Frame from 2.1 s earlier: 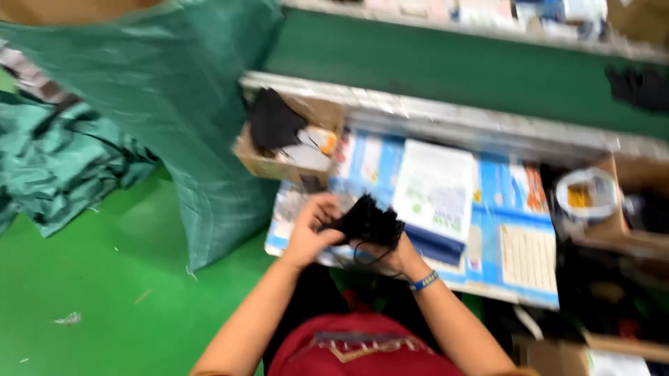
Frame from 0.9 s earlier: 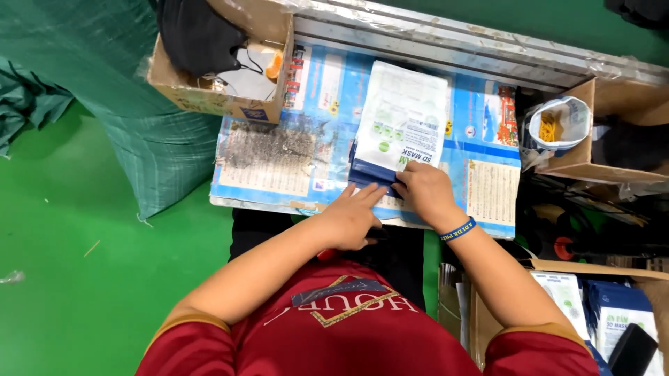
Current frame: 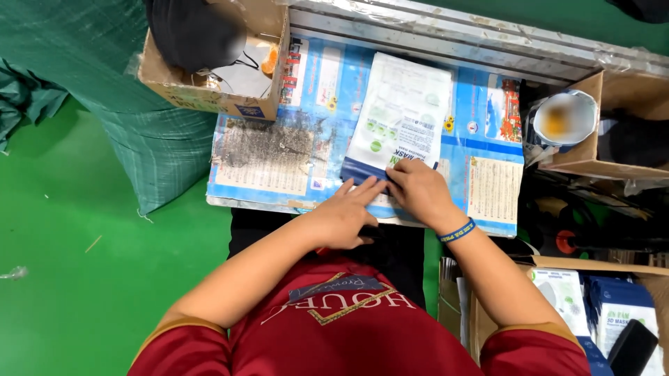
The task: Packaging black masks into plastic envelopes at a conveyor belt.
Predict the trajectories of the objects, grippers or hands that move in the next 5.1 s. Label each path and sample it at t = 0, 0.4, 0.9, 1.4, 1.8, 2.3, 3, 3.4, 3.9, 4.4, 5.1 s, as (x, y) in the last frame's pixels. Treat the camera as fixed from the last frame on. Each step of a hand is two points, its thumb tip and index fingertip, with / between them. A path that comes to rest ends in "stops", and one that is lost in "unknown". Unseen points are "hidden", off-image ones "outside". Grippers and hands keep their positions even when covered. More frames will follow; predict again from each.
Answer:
stack of black masks: (376, 238) (364, 248) (360, 188) (334, 167) (339, 160) hidden hidden hidden hidden hidden hidden
white and navy plastic envelope: (399, 119) (400, 123) (405, 200) (381, 149) (386, 159) (369, 255) (379, 226) (380, 205) hidden hidden hidden
left hand: (368, 248)/(374, 233) (358, 237)/(359, 232) (354, 185)/(372, 165) (344, 165)/(343, 151) (350, 169)/(364, 158) (366, 266)/(372, 256) (367, 221)/(357, 213) (351, 161)/(347, 157) (277, 138)/(268, 110) (283, 150)/(268, 125) (286, 154)/(277, 137)
right hand: (389, 188)/(388, 172) (390, 178)/(390, 171) (393, 161)/(379, 150) (351, 178)/(354, 145) (356, 180)/(355, 150) (363, 258)/(362, 210) (402, 204)/(401, 192) (471, 172)/(457, 174) (440, 176)/(458, 163) (434, 172)/(450, 160) (435, 177)/(444, 166)

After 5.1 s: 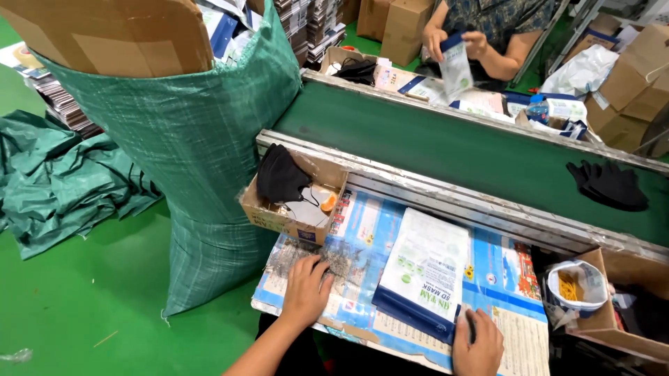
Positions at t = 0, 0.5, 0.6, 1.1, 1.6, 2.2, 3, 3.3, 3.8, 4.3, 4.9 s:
stack of black masks: (610, 185) (610, 185) (610, 185) (610, 185) (610, 185) (517, 133) (473, 123) (456, 196) (373, 298) (393, 332) (406, 351)
white and navy plastic envelope: (423, 270) (423, 270) (423, 270) (423, 270) (423, 270) (423, 270) (423, 270) (423, 270) (423, 270) (423, 270) (433, 258)
left hand: (331, 278)/(326, 263) (328, 279)/(327, 266) (328, 278)/(327, 263) (325, 276)/(325, 262) (329, 274)/(328, 258) (330, 279)/(329, 264) (432, 152)/(414, 134) (392, 251)/(391, 211) (351, 321)/(349, 269) (339, 339)/(349, 319) (399, 374)/(401, 358)
right hand: (462, 322)/(470, 312) outside outside outside (478, 361)/(481, 361) (502, 168)/(520, 168) (444, 153)/(456, 144) (418, 266)/(411, 250) (347, 319)/(368, 295) (400, 336)/(396, 315) (427, 316)/(430, 309)

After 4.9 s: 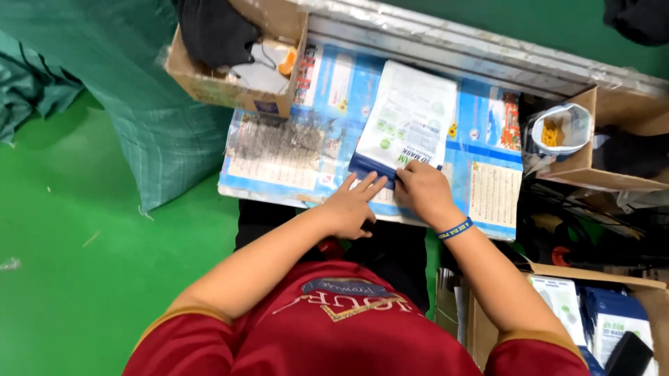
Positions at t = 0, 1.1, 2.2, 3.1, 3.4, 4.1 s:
stack of black masks: (365, 227) (340, 187) hidden hidden hidden hidden
white and navy plastic envelope: (406, 123) (388, 193) (358, 247) (365, 225) (370, 229) (381, 223)
left hand: (369, 238)/(371, 225) (348, 169)/(355, 148) (358, 259)/(361, 243) (353, 223)/(348, 216) (353, 226)/(344, 221) (361, 197)/(349, 196)
right hand: (398, 184)/(400, 177) (386, 158)/(382, 143) (350, 270)/(349, 218) (377, 209)/(374, 203) (381, 214)/(376, 203) (437, 187)/(436, 178)

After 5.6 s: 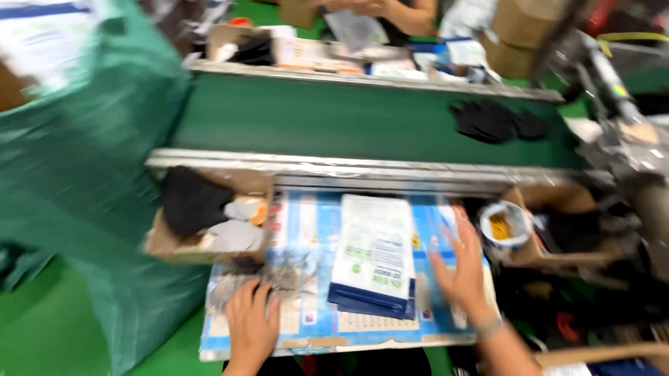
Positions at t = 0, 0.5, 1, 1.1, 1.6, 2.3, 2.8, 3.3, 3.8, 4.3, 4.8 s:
stack of black masks: (483, 121) (450, 112) (322, 136) (324, 138) (337, 132) (312, 318) (317, 344) (321, 334) outside outside (360, 366)
left hand: (276, 301)/(267, 284) (270, 305)/(264, 294) (292, 251)/(281, 233) (302, 201)/(286, 185) (339, 142)/(313, 120) (311, 338)/(285, 268) (307, 335)/(299, 302) (316, 329)/(309, 293) outside/(305, 357) outside/(364, 352) (355, 353)/(360, 328)
right hand: (433, 249)/(444, 226) (445, 128)/(463, 117) (335, 146)/(348, 130) (335, 147)/(350, 129) (348, 140)/(354, 132) (331, 335)/(328, 303) (321, 345)/(332, 320) (318, 338)/(334, 309) (366, 347)/(359, 326) (382, 311)/(382, 302) (378, 298)/(363, 292)

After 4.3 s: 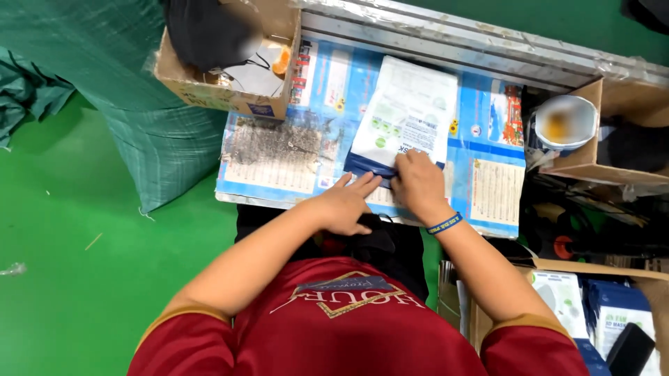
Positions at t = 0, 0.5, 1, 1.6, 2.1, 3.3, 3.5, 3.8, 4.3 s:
stack of black masks: (371, 232) (370, 201) (344, 171) hidden hidden hidden hidden hidden hidden
white and navy plastic envelope: (403, 119) (400, 127) (389, 145) (370, 161) (361, 240) hidden hidden hidden hidden
left hand: (365, 234)/(367, 214) (359, 203)/(369, 185) (351, 160)/(353, 143) (353, 180)/(369, 167) (351, 252)/(356, 249) (270, 91)/(265, 63) (322, 164)/(311, 136) (374, 173)/(353, 136) (378, 174)/(363, 137)
right hand: (393, 180)/(396, 170) (394, 160)/(380, 151) (367, 167)/(371, 140) (343, 206)/(338, 172) (365, 239)/(364, 227) (437, 153)/(454, 136) (426, 166)/(455, 145) (433, 167)/(449, 149) (425, 167)/(454, 150)

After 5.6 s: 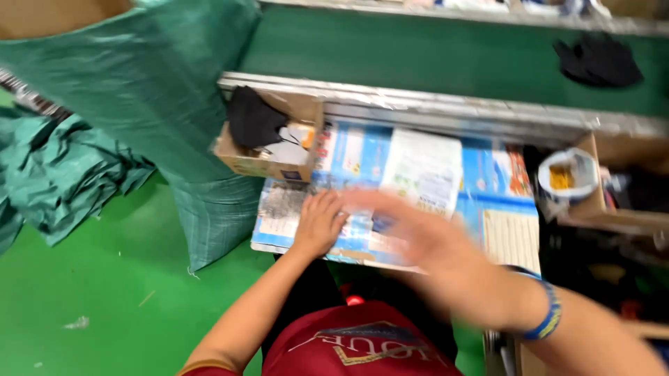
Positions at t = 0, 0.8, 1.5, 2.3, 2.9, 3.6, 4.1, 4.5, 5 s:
stack of black masks: (598, 61) (598, 61) (559, 65) (391, 53) (387, 122) (348, 247) (372, 258) (394, 270) (407, 279)
left hand: (346, 219)/(342, 201) (341, 218)/(338, 199) (345, 236)/(342, 220) (376, 62)/(353, 63) (376, 142)/(356, 78) (347, 247)/(344, 218) (351, 272)/(360, 248) (388, 263)/(398, 231) (405, 279)/(407, 263)

